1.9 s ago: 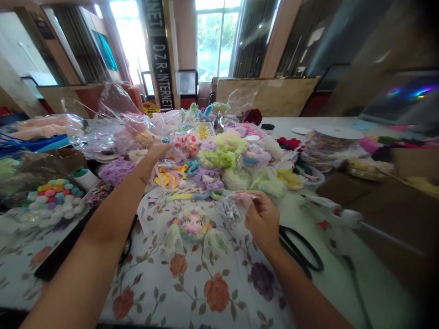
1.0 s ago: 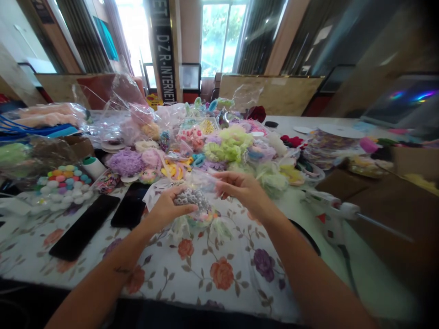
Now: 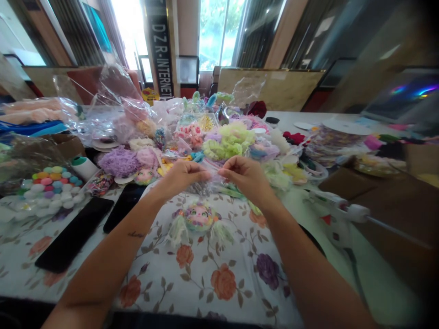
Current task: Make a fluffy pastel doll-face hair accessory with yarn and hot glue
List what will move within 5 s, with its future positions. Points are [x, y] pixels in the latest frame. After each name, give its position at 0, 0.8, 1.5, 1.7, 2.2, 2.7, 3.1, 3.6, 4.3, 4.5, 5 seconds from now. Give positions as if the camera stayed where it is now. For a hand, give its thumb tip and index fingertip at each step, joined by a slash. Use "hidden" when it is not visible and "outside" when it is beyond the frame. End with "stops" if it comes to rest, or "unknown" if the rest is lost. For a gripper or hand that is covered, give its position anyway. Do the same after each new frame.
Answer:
clear zip bag of silver ornaments: [208, 179] [208, 177] [209, 185] [209, 184] [211, 185] [209, 185] [208, 182] [207, 180] [191, 164] [177, 158] [163, 138]
small silver beaded ornament: hidden hidden hidden hidden hidden hidden hidden hidden [246, 153] [252, 150] [225, 193]
left hand: [212, 175]/[207, 178] [210, 190]/[210, 177] [206, 194]/[210, 180] [205, 192]/[209, 176] [204, 190]/[208, 174] [209, 190]/[211, 180] [209, 188]/[209, 184] [209, 189]/[209, 183] [187, 155]/[194, 154] [166, 149]/[171, 149] [150, 128]/[154, 128]
right hand: [216, 170]/[225, 173] [220, 162]/[223, 170] [220, 190]/[220, 190] [216, 186]/[219, 189] [217, 183]/[225, 189] [217, 182]/[222, 188] [224, 169]/[228, 176] [220, 169]/[221, 175] [251, 149]/[251, 154] [260, 151]/[259, 157] [231, 192]/[232, 199]

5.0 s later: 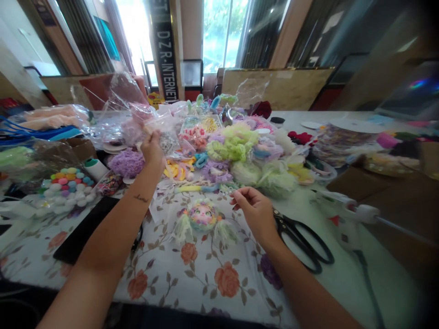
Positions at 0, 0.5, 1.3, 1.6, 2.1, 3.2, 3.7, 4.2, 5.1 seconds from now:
clear zip bag of silver ornaments: [168, 141] [183, 142] [179, 143] stops
pastel yarn doll face with braids: [202, 216] [202, 216] [202, 216] [202, 216] [211, 204] [203, 204] stops
white hot glue gun: [346, 213] [346, 213] [346, 213] [346, 213] [346, 213] [346, 213] [346, 213] [385, 217] [252, 244]
small silver beaded ornament: [228, 193] [228, 195] [216, 201] [183, 197] [194, 191] [190, 196] [188, 201] [196, 204] [207, 233]
left hand: [156, 131]/[159, 131] [176, 134]/[172, 121] [217, 199]/[211, 201] [187, 191]/[182, 193] [197, 188]/[192, 191] [193, 197]/[190, 199] [190, 197]/[184, 193] [199, 205]/[198, 200] [194, 206]/[197, 203]
right hand: [234, 191]/[235, 199] [233, 194]/[233, 201] [224, 197]/[222, 202] [217, 221]/[228, 215] [227, 211]/[227, 203] [215, 209]/[215, 197] [356, 230]/[373, 233] [348, 220]/[342, 222] [237, 252]/[239, 255]

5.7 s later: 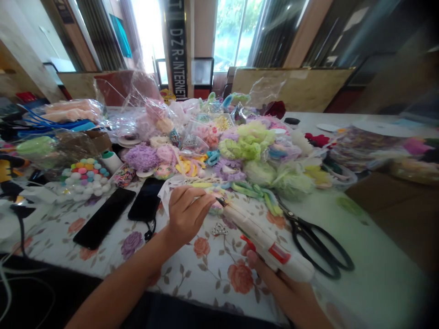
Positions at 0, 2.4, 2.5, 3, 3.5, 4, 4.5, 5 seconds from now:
white hot glue gun: [269, 245] [363, 218] stops
small silver beaded ornament: [219, 229] [219, 229] [219, 229] [219, 229] [219, 229] [219, 229] [217, 230] [195, 185]
left hand: [211, 200]/[214, 199] [213, 201]/[210, 200] [215, 200]/[214, 202] [219, 204]/[217, 220] [218, 208]/[213, 224] [206, 197]/[208, 194] [222, 234]/[222, 233] [197, 192]/[191, 187]
right hand: [249, 251]/[253, 265] [357, 237]/[367, 249] [341, 231]/[339, 236] [221, 213]/[215, 204] [222, 212]/[220, 218] [276, 190]/[275, 211] [263, 206]/[261, 218] outside

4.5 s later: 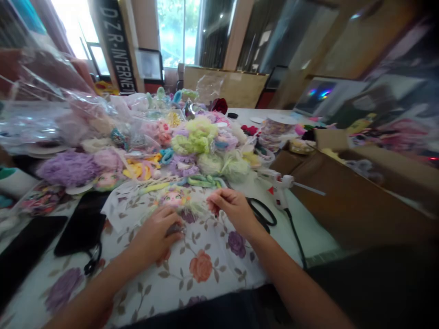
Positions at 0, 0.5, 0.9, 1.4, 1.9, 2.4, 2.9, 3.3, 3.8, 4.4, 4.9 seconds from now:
white hot glue gun: [278, 185] [278, 185] [278, 185] [302, 183] [208, 214] [211, 221] [210, 223] stops
small silver beaded ornament: [176, 228] [145, 189] [157, 197] [157, 200] [155, 199] [161, 204] stops
left hand: [182, 230]/[181, 229] [148, 195]/[141, 192] [157, 198]/[152, 193] [159, 196]/[155, 197] [154, 194]/[153, 197] [159, 199]/[158, 201] [160, 201]/[159, 202] [160, 201]/[159, 202] [159, 201]/[158, 202] stops
right hand: [210, 194]/[211, 205] [265, 327]/[232, 308] [283, 195]/[294, 201] [279, 191]/[280, 194] [187, 231]/[188, 241] [190, 235]/[188, 247] [187, 236]/[187, 246] [187, 236]/[187, 249] [186, 237]/[187, 249] [185, 239]/[186, 250] [185, 240]/[187, 252]

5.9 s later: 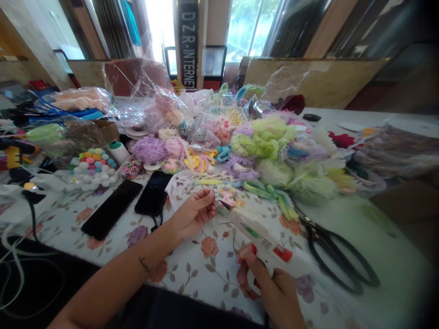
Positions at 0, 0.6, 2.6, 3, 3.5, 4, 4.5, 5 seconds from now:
pastel yarn doll face with braids: [228, 197] [228, 197] [228, 197] [228, 201] [230, 202] [242, 209] [235, 204] [238, 207]
white hot glue gun: [270, 245] [269, 245] [404, 230] stops
small silver beaded ornament: [216, 199] [215, 198] [198, 182] [202, 185] [215, 195] [242, 198] [261, 194] [266, 198]
left hand: [216, 193]/[211, 195] [214, 193]/[209, 193] [194, 180]/[195, 180] [201, 184]/[198, 182] [218, 197]/[214, 198] [242, 200]/[243, 199] [232, 198]/[221, 190] [231, 200]/[225, 185]
right hand: [242, 250]/[239, 265] [242, 249]/[238, 263] [385, 258]/[395, 271] [235, 202]/[241, 189] [239, 193]/[237, 197] [246, 205]/[248, 213] [270, 198]/[270, 201] [273, 202]/[273, 202]

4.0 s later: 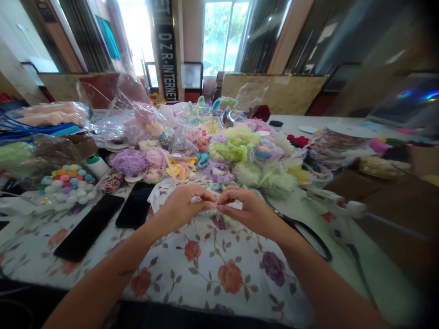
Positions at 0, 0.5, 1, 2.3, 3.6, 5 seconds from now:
pastel yarn doll face with braids: [209, 207] [209, 205] [211, 207] [213, 203] [213, 197] [210, 198]
small silver beaded ornament: [215, 198] [232, 194] [236, 196] [235, 180] [220, 184] [213, 185]
left hand: [214, 200]/[216, 199] [210, 200]/[202, 194] [210, 202]/[204, 189] [208, 209]/[211, 197] [203, 207]/[216, 206] [200, 202]/[213, 196]
right hand: [218, 204]/[220, 211] [239, 196]/[240, 199] [241, 199]/[242, 199] [240, 183]/[245, 187] [225, 185]/[227, 191] [215, 184]/[221, 188]

